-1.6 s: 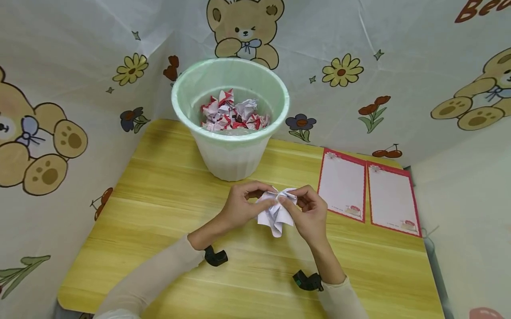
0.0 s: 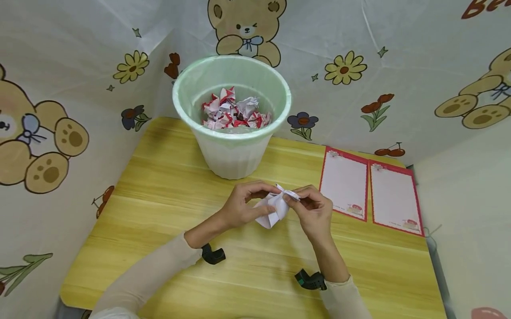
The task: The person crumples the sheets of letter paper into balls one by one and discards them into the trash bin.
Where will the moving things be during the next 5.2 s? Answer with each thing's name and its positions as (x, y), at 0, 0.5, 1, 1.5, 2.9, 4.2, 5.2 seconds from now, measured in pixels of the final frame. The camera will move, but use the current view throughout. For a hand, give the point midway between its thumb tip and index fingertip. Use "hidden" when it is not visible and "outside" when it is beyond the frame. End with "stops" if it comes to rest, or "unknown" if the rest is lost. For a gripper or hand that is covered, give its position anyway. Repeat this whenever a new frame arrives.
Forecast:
white letter paper with green drawing: (274, 206) (271, 199) (274, 196) (275, 206) (276, 208) (272, 196) (287, 202)
left hand: (280, 200) (277, 196) (279, 189) (280, 200) (282, 205) (278, 196) (279, 194)
right hand: (291, 199) (292, 199) (291, 197) (292, 197) (293, 198) (294, 199) (304, 193)

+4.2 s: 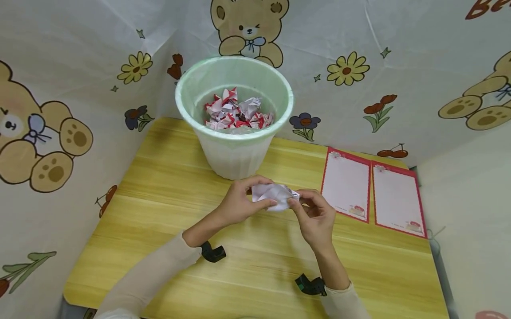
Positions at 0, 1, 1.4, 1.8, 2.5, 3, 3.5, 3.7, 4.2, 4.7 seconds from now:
white letter paper with green drawing: (274, 197) (289, 203) (293, 204) (282, 200) (279, 194) (282, 189) (280, 192) stops
left hand: (279, 196) (280, 195) (289, 201) (282, 201) (278, 195) (280, 195) (278, 194) (281, 197) stops
right hand: (296, 199) (305, 194) (303, 196) (297, 196) (286, 199) (287, 194) (289, 197) stops

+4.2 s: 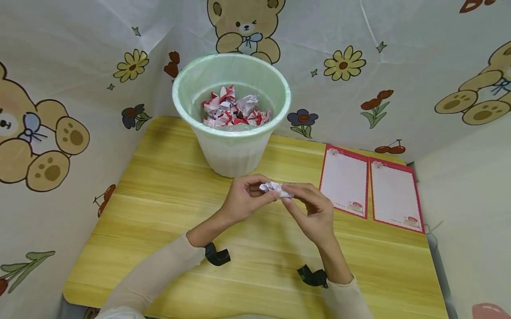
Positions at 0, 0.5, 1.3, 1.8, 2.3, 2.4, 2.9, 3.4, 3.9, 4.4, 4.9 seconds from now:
white letter paper with green drawing: (275, 190) (278, 191) (277, 186) (277, 190) (282, 198) (283, 203) (282, 220) (286, 210) (282, 204) (282, 198) (279, 196)
left hand: (281, 193) (281, 195) (276, 189) (280, 192) (276, 197) (275, 202) (281, 217) (284, 211) (283, 207) (283, 201) (282, 197)
right hand: (289, 195) (289, 195) (288, 191) (286, 195) (292, 200) (294, 204) (292, 217) (292, 213) (288, 210) (288, 204) (286, 197)

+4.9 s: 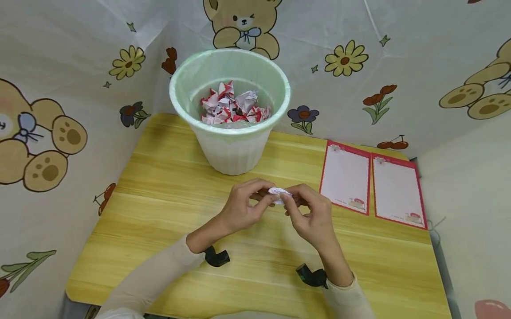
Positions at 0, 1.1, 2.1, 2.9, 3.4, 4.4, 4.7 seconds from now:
white letter paper with green drawing: (279, 195) (280, 112) (248, 166) (244, 170) (241, 170) (229, 97) (230, 88)
left hand: (282, 196) (264, 185) (248, 166) (243, 168) (240, 168) (235, 97) (234, 87)
right hand: (286, 196) (291, 113) (258, 171) (289, 87) stops

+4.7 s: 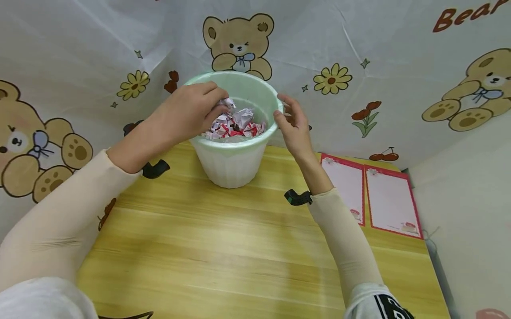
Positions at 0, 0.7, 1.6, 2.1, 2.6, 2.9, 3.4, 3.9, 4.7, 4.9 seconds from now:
white letter paper with green drawing: (227, 105) (212, 113) (209, 124) stops
red-bordered letter paper: (346, 187) (346, 187) (346, 187) (334, 187) (325, 191) (304, 200) (278, 214) stops
left hand: (230, 105) (224, 112) (235, 173) (238, 194) (246, 203) (255, 210) (265, 217) stops
right hand: (281, 103) (282, 104) (343, 175) (352, 192) (341, 198) (320, 205) (292, 218) (296, 219) stops

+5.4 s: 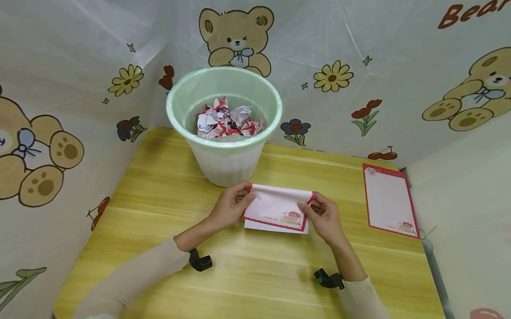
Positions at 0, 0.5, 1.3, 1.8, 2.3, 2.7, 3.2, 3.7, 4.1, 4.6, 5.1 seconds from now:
left hand: (258, 195) (259, 192) (275, 204) (273, 200) (273, 205) (276, 208) (277, 203) (276, 210) (271, 201) (270, 203) (269, 204)
right hand: (304, 202) (310, 198) (292, 205) (285, 203) (282, 207) (288, 208) (287, 209) (287, 206) (283, 200) (274, 204) (274, 206)

